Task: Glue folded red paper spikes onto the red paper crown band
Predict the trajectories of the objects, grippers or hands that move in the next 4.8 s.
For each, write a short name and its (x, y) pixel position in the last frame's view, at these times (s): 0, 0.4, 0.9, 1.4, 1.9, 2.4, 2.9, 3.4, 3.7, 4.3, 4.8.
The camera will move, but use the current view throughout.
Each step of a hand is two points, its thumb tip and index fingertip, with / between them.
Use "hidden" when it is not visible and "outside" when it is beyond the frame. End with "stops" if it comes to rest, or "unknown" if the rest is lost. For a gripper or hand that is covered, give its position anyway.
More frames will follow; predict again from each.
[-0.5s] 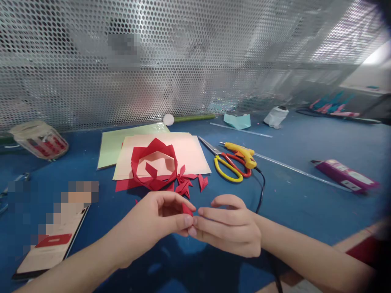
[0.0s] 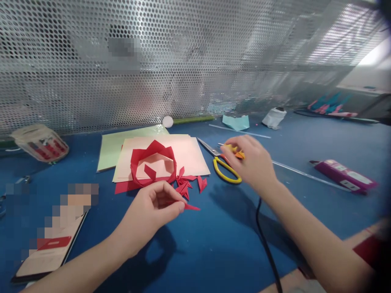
yellow hot glue gun: (235, 151) (247, 155) (246, 153) (248, 135) (222, 162) (216, 175) stops
folded red paper spike: (191, 207) (183, 201) (182, 200) (179, 196) (178, 200) (180, 200) stops
flat red paper scrap: hidden hidden hidden (232, 140) (208, 172) stops
left hand: (189, 202)/(179, 203) (185, 202)/(179, 198) (188, 198)/(187, 204) (184, 199)/(182, 196) (182, 194)/(169, 196) (181, 196)/(166, 200) stops
right hand: (224, 149)/(226, 148) (245, 146)/(252, 150) (249, 160)/(256, 163) (242, 149)/(242, 147) (214, 176)/(223, 174) (211, 177)/(215, 176) stops

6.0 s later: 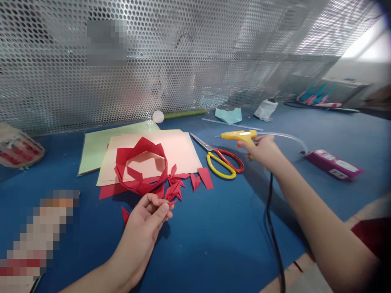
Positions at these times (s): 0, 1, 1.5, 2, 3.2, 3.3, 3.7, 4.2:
red paper crown band: (141, 165) (141, 165) (141, 165) (141, 165) (132, 175) (133, 173) (135, 177) (129, 172)
folded red paper spike: (170, 203) (170, 204) (171, 205) (171, 206) (84, 158) (98, 164) (110, 171) (124, 177)
flat red paper scrap: (206, 177) (209, 174) (193, 203) (275, 127) (264, 147) stops
left hand: (174, 201)/(159, 205) (173, 202)/(158, 205) (173, 203)/(159, 207) (174, 203)/(161, 208) (76, 156)/(80, 153) (88, 161)/(95, 158) (112, 171)/(117, 152) (121, 182)/(127, 180)

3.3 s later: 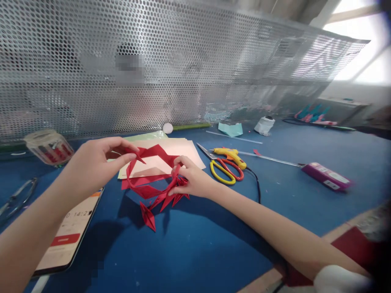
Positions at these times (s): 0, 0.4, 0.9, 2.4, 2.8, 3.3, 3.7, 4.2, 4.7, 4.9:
folded red paper spike: (139, 158) (145, 163) (152, 170) (156, 177) stops
left hand: (136, 154)/(136, 154) (148, 163)/(149, 151) (150, 173)/(154, 173) (160, 181)/(163, 172) (161, 188)/(162, 175) (157, 186)/(156, 182) (157, 186)/(157, 182) (157, 187)/(159, 181) (158, 187)/(162, 181) (158, 187)/(163, 179)
right hand: (169, 197)/(173, 180) (168, 195)/(173, 179) (155, 193)/(154, 172) (155, 190)/(156, 168) (155, 191)/(157, 169) (155, 188)/(159, 165) (155, 188)/(157, 166) (156, 188)/(158, 168) (156, 188)/(159, 168) (155, 188)/(160, 171)

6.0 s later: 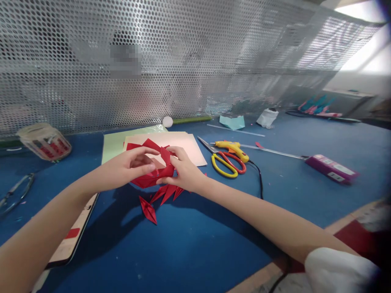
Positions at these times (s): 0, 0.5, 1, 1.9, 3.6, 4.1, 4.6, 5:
red paper crown band: (150, 164) (146, 170) (142, 174) (145, 164) stops
left hand: (156, 166)/(160, 155) (150, 181)/(155, 174) (151, 162)/(152, 168) (132, 142)/(126, 128) unknown
right hand: (156, 185)/(156, 159) (155, 193)/(159, 172) (155, 195)/(162, 176) (175, 167)/(161, 162) (204, 186)/(197, 173) (183, 196)/(178, 185) (179, 197)/(180, 190) (178, 201)/(175, 191)

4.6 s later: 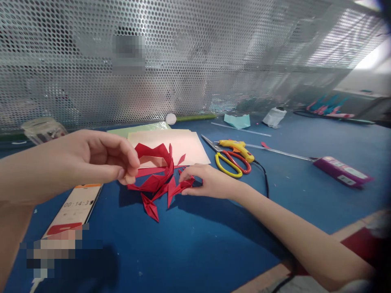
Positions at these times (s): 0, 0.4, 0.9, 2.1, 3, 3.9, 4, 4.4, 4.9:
yellow hot glue gun: (238, 148) (238, 148) (238, 148) (238, 148) (238, 148) (238, 148) (238, 148) (238, 147) (230, 143)
folded red paper spike: (184, 186) (182, 187) (180, 186) (177, 192) (174, 192) (184, 182) (181, 175) (139, 148) (141, 151)
left hand: (127, 171)/(126, 161) (164, 187)/(161, 194) (171, 193)/(166, 201) (168, 200)/(167, 203) (170, 194)/(164, 204) (170, 180)/(176, 184) (171, 175)/(173, 178) (157, 155)/(153, 159) (156, 160)/(150, 165)
right hand: (182, 195)/(182, 188) (181, 199)/(178, 189) (175, 196)/(171, 185) (169, 199)/(174, 196) (172, 195)/(174, 195) (186, 163)/(182, 179) (193, 152)/(185, 172) (234, 152)/(243, 156) unknown

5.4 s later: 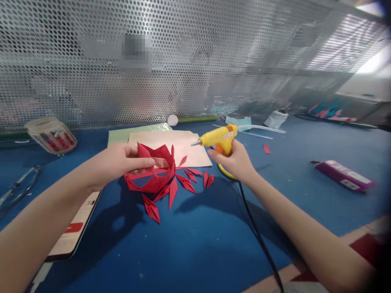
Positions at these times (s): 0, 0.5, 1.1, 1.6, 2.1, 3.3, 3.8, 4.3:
yellow hot glue gun: (220, 138) (195, 166) stops
folded red paper spike: (144, 154) (149, 160) (149, 160) (149, 159) (147, 157) (148, 159) (151, 163) (151, 162)
left hand: (159, 162)/(156, 167) (164, 168)/(155, 174) (164, 169)/(153, 175) (164, 168)/(153, 174) (162, 166)/(152, 171) (163, 169)/(156, 175) (165, 174)/(161, 178) (165, 173)/(160, 178)
right hand: (210, 153)/(218, 149) (193, 177)/(202, 181) (195, 177)/(204, 181) (197, 177)/(207, 181) (196, 178)/(206, 182) stops

